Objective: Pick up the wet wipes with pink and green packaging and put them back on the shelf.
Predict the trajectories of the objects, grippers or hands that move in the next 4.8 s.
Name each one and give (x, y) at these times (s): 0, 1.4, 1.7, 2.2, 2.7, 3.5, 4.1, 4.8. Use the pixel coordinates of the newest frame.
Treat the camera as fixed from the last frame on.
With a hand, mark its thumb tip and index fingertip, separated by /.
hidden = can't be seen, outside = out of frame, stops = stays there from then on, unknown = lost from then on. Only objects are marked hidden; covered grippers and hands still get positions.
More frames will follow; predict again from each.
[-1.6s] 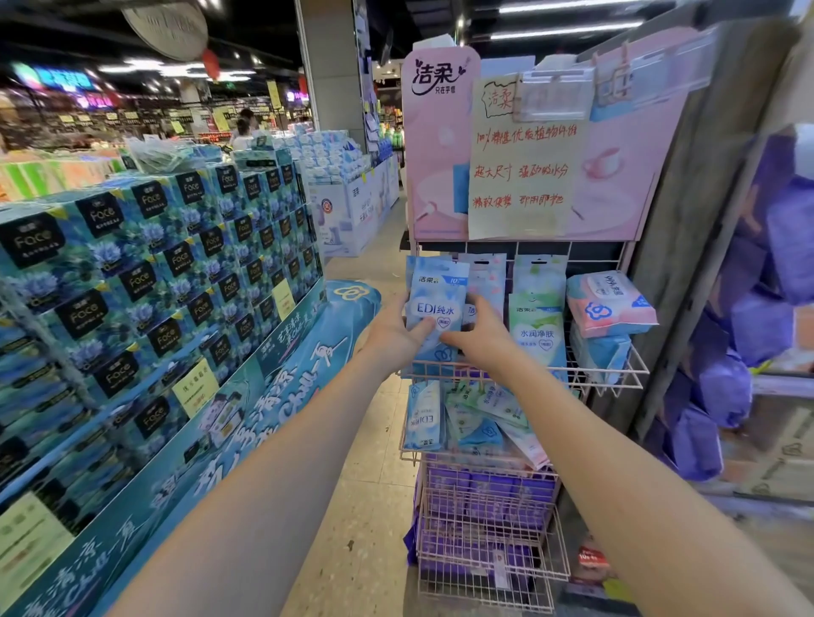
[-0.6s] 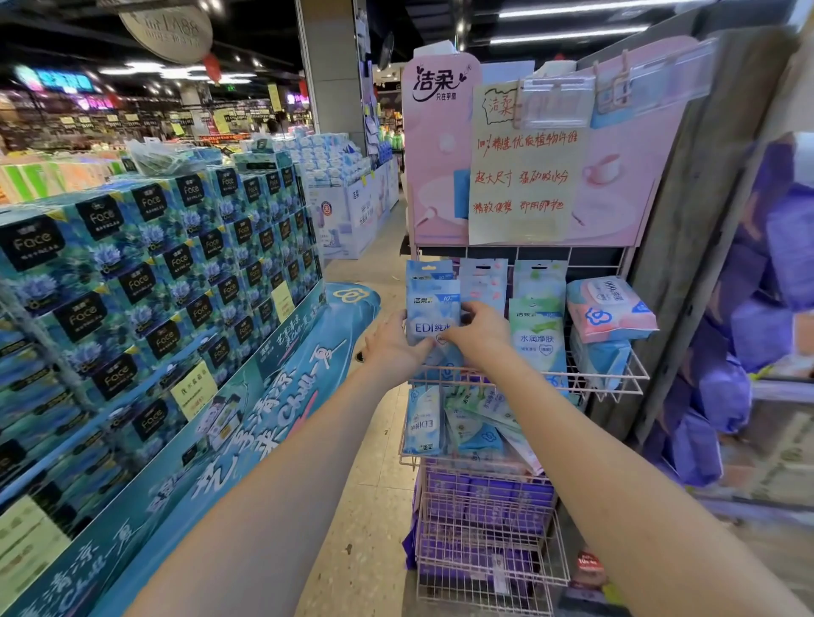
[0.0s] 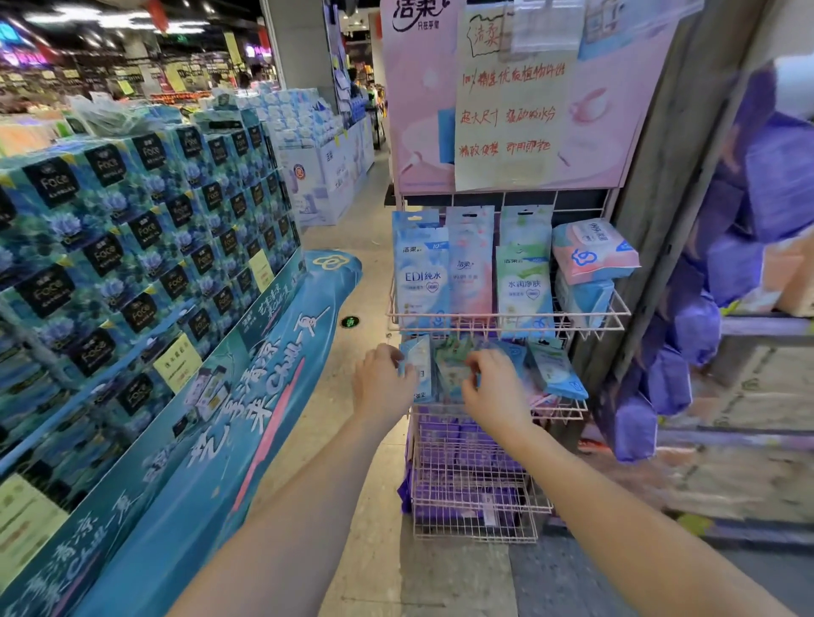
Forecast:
green wet wipes pouch: hidden (481, 379) (477, 389) (491, 388) (531, 291) (531, 268) hidden hidden
green wet wipes pouch: (453, 369) (455, 362) (449, 377) (441, 397) (434, 362) (460, 273) (509, 248) (526, 260)
left hand: (411, 362)/(402, 360) (435, 353)/(435, 358) (440, 380)/(447, 377) (423, 389)/(426, 376) (419, 372)/(413, 344) (472, 300)/(443, 280) (522, 282)/(489, 258) (526, 292)/(504, 265)
right hand: (470, 377)/(469, 367) (483, 398)/(492, 381) (482, 421)/(494, 380) (486, 417)/(507, 386) (513, 325)/(545, 295) (511, 287)/(555, 254) (533, 267)/(538, 233) (538, 295)/(559, 263)

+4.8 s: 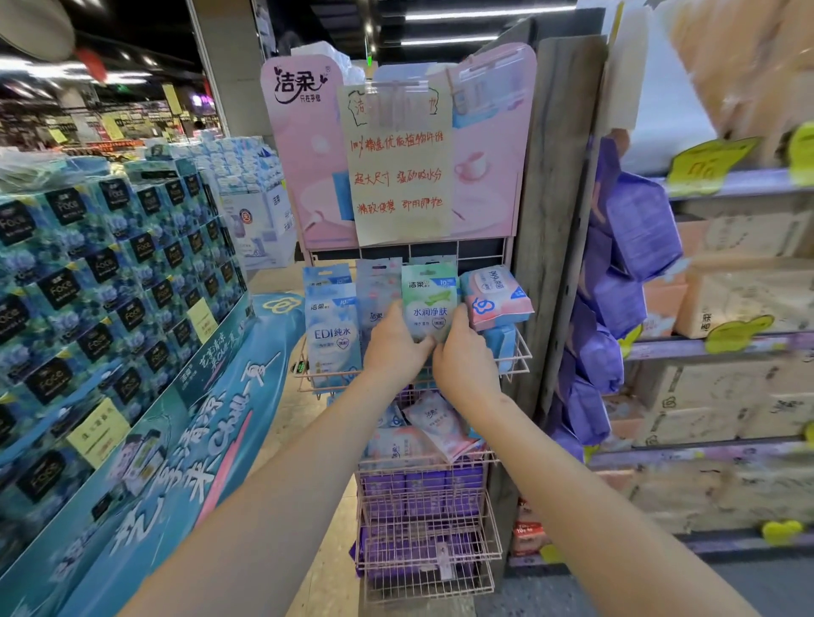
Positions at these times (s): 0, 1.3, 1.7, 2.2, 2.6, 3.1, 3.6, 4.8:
green wet wipes pouch: (430, 305) (423, 325) (423, 325) (423, 325) hidden hidden hidden hidden
green wet wipes pouch: (478, 413) (478, 413) (453, 429) (453, 412) (434, 316) (427, 318) (434, 316) (440, 330)
left hand: (433, 337)/(412, 311) (449, 427)/(441, 424) (447, 441)/(444, 436) (443, 420)/(429, 404) (420, 318)/(408, 310) (418, 324)/(404, 319) (428, 335)/(415, 311) (437, 370)/(424, 358)
right hand: (443, 339)/(462, 306) (483, 445)/(481, 441) (470, 448)/(477, 423) (466, 429)/(471, 401) (462, 320)/(456, 304) (452, 344)/(454, 305) (455, 339)/(459, 321) (462, 359)/(476, 336)

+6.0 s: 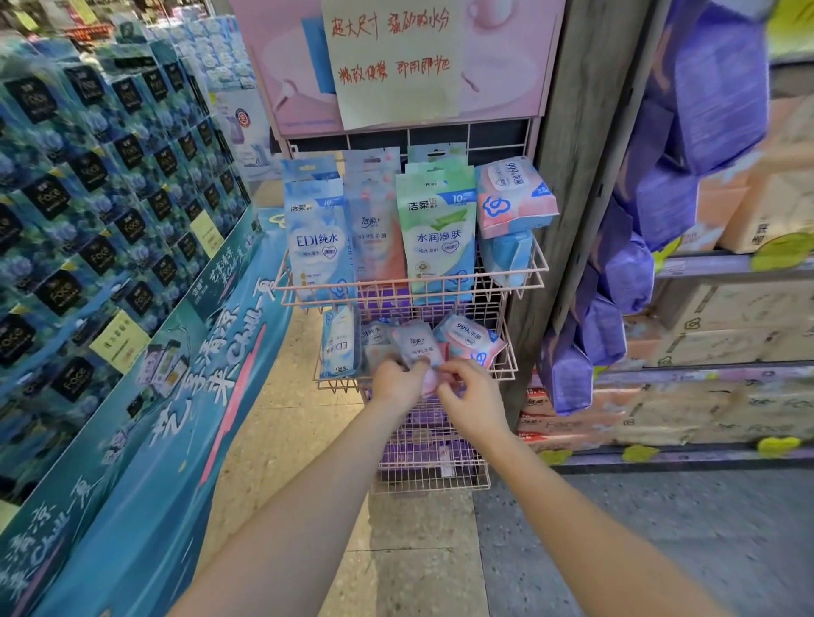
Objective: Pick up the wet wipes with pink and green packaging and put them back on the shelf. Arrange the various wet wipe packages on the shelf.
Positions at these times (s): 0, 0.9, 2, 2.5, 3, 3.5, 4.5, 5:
pink wet wipes pouches: (418, 350) (331, 360) (294, 353) (284, 242) (322, 201) (329, 225) (327, 234) (277, 248)
left hand: (426, 356)/(417, 368) (330, 363)/(315, 345) (321, 350)/(313, 338) (346, 244)/(344, 227) (364, 219)/(340, 191) (373, 232)/(335, 239) (374, 237)/(334, 198) (353, 349)/(344, 340)
right hand: (438, 380)/(435, 373) (412, 353)/(405, 342) (355, 351)/(355, 335) (376, 253)/(382, 233) (390, 219)/(398, 204) (406, 238)/(399, 210) (406, 239)/(411, 215) (401, 352)/(395, 317)

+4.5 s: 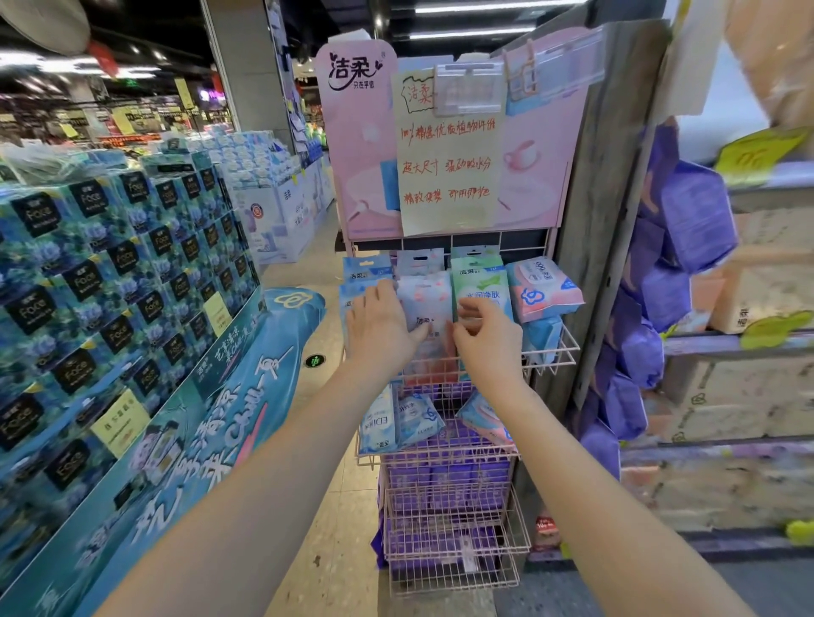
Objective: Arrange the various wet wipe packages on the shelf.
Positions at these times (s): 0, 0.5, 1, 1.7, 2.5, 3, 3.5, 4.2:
flat blue EDI wipes pouch: (418, 419) (418, 419) (416, 412) (412, 406) (413, 465) (429, 433) (376, 305) (374, 332)
thick blue EDI wipes pack: (378, 420) (378, 420) (373, 417) (372, 414) (391, 430) stops
left hand: (428, 320)/(393, 287) (409, 421)/(397, 413) (390, 448)/(362, 426) (361, 447)/(350, 417) (413, 469)/(405, 453) (421, 437)/(409, 417) (361, 309)/(352, 292) (360, 331)/(349, 312)
right hand: (459, 322)/(461, 302) (454, 423)/(447, 390) (416, 438)/(409, 421) (404, 418)/(399, 411) (429, 467)/(440, 448) (451, 436)/(454, 410) (404, 308)/(406, 291) (396, 333)/(403, 321)

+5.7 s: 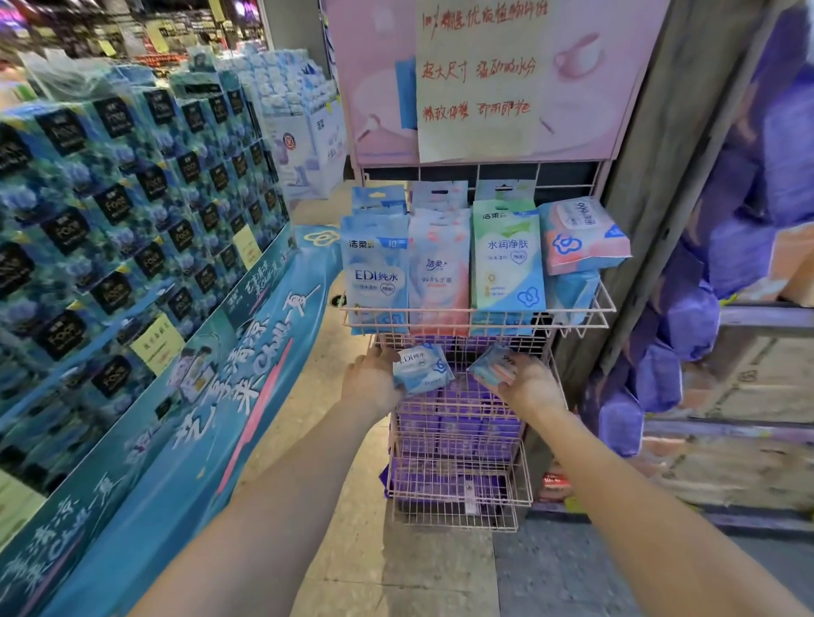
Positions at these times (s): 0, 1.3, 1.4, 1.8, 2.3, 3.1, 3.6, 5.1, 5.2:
thick blue EDI wipes pack: (421, 369) (411, 379) (412, 378) (415, 383) (394, 387) stops
pink and blue wipes pack: (497, 370) (493, 383) (495, 382) (506, 384) (508, 386) (521, 389) stops
pink and blue wipes pack: (581, 234) (581, 234) (581, 234) (581, 234) (581, 234) (581, 234) (584, 235) (464, 386) (447, 375)
left hand: (403, 384)/(394, 356) (417, 384)/(408, 364) (413, 383)/(406, 362) (416, 382)/(413, 357) (486, 379)/(476, 357) (551, 306)/(534, 277) (546, 291)/(537, 263) (467, 396)/(433, 373) (441, 381)/(419, 366)
right hand: (500, 384)/(508, 359) (499, 396)/(496, 365) (502, 395)/(495, 367) (511, 393)/(504, 368) (523, 387)/(519, 364) (605, 282)/(617, 254) (588, 246)/(601, 243) (486, 398)/(484, 375) (468, 389)/(467, 367)

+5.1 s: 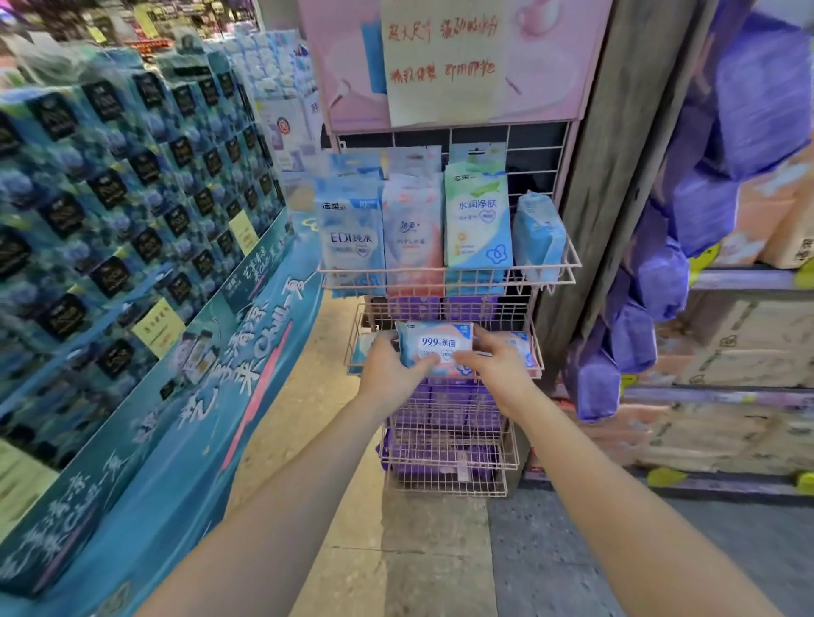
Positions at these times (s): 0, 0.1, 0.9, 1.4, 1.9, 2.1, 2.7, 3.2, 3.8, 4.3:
pink and blue wipes pack: (436, 347) (421, 338) (387, 311) (384, 306) (384, 316) (383, 317) (375, 317) stops
thick blue EDI wipes pack: (539, 237) (539, 237) (539, 237) (539, 237) (539, 237) (539, 237) (539, 237) (539, 237) (562, 207) (611, 215)
left hand: (437, 355)/(406, 335) (413, 341)/(392, 329) (370, 314)/(352, 304) (369, 312)/(353, 304) (367, 320)/(351, 312) (372, 322)/(349, 305) (461, 331)/(452, 308) (506, 287)/(488, 263) (539, 262)/(515, 225) (576, 227)/(555, 208)
right hand: (456, 356)/(454, 336) (439, 350)/(439, 329) (398, 318)/(417, 301) (397, 321)/(403, 311) (395, 323)/(406, 325) (387, 325)/(407, 311) (482, 331)/(478, 308) (518, 253)/(559, 238) (590, 221)/(574, 216) (669, 207)/(653, 194)

